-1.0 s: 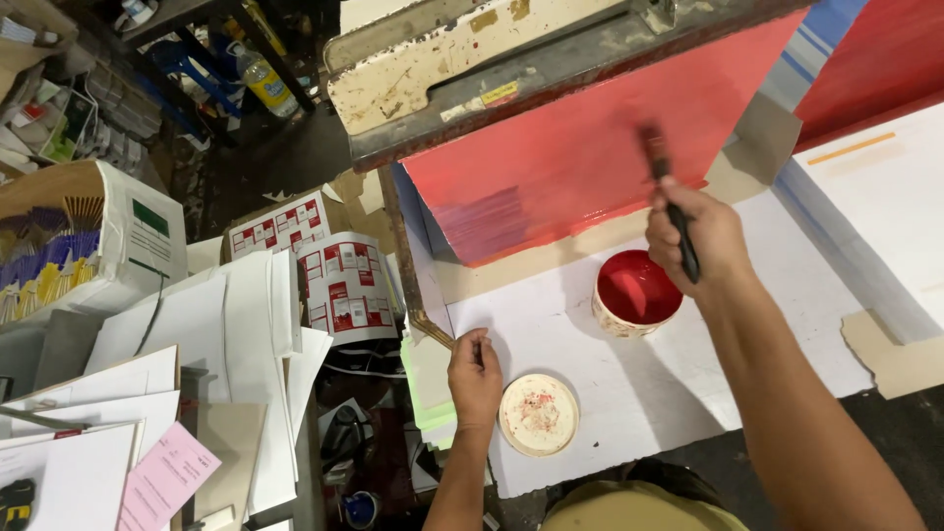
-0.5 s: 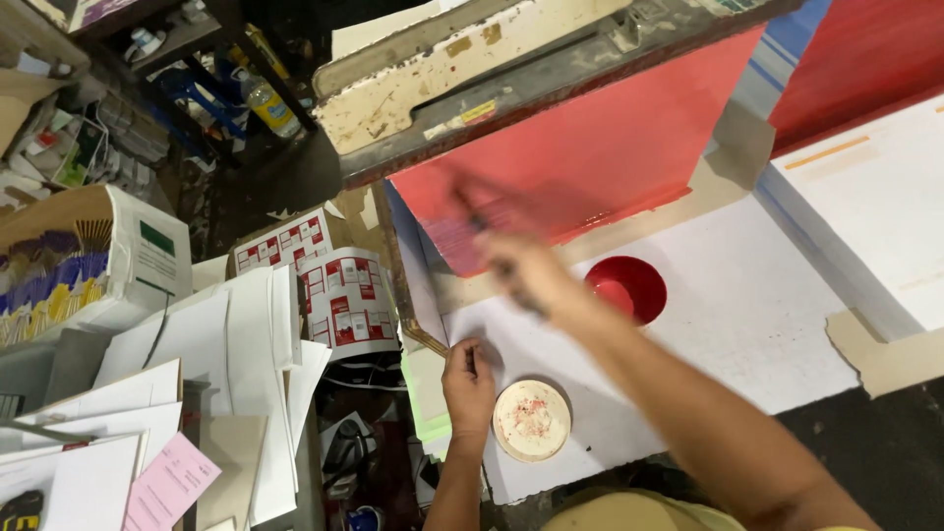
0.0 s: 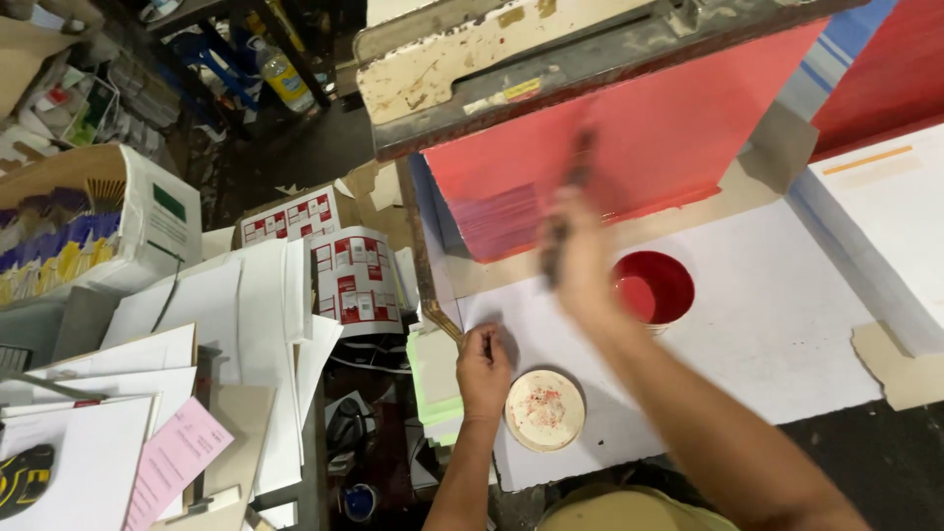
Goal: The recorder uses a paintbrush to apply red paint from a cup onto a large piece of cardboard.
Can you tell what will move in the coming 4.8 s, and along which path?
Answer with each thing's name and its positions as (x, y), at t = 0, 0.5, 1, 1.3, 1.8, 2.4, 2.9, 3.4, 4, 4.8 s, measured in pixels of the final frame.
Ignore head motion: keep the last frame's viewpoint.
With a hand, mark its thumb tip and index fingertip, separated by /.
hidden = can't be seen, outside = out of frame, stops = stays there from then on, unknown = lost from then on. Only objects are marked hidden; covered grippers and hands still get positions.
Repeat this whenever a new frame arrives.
black-handled paintbrush: (568, 204) (523, 235) (492, 253) (467, 282) (530, 250) (647, 221) (532, 250) (741, 214) (659, 256) (813, 248)
cup of red paint: (652, 292) (652, 292) (652, 292) (652, 292) (652, 292) (652, 292) (652, 292) (652, 292) (654, 271) (747, 258)
left hand: (495, 337)/(493, 328) (499, 341)/(492, 324) (501, 345)/(491, 326) (495, 339)/(480, 315) (500, 341)/(482, 321) (485, 336)/(485, 326) (486, 332)/(486, 324) (542, 316)/(510, 285) (658, 309)/(571, 249) (730, 311)/(653, 237)
right hand: (564, 196)/(554, 212) (504, 248)/(495, 264) (485, 251)/(476, 278) (459, 279)/(457, 309) (511, 258)/(502, 283) (640, 213)/(649, 233) (534, 240)/(532, 262) (760, 230)/(761, 204) (685, 255)/(688, 251) (840, 255)/(837, 257)

